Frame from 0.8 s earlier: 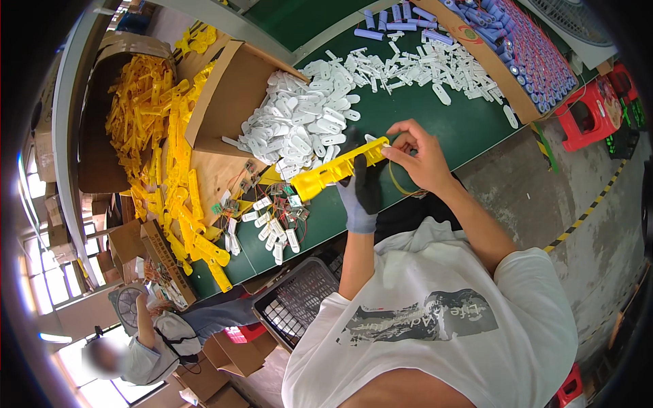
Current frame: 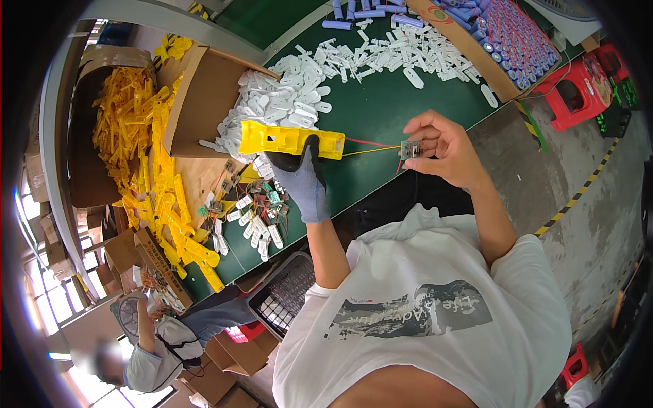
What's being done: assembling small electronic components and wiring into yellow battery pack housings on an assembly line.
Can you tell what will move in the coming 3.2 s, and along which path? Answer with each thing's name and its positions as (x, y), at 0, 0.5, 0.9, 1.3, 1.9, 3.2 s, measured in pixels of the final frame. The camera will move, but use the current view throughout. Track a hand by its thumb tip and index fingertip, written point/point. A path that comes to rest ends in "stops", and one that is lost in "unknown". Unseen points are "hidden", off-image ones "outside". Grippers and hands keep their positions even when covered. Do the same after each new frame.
yellow plastic housing: (292, 142) (351, 147) (356, 148) (361, 146) (359, 147) (357, 152)
small green circuit board with wires: (410, 150) (378, 137) (355, 129) (353, 131) (354, 130) (351, 136)
left hand: (309, 139)/(274, 131) (360, 165)/(346, 131) (334, 142)/(353, 124) (339, 139)/(355, 126) (347, 135)/(356, 129) (343, 142)/(354, 136)
right hand: (409, 163)/(404, 139) (356, 138)/(354, 132) (354, 123)/(362, 129) (352, 121)/(365, 127) (360, 113)/(367, 119) (360, 132)/(368, 137)

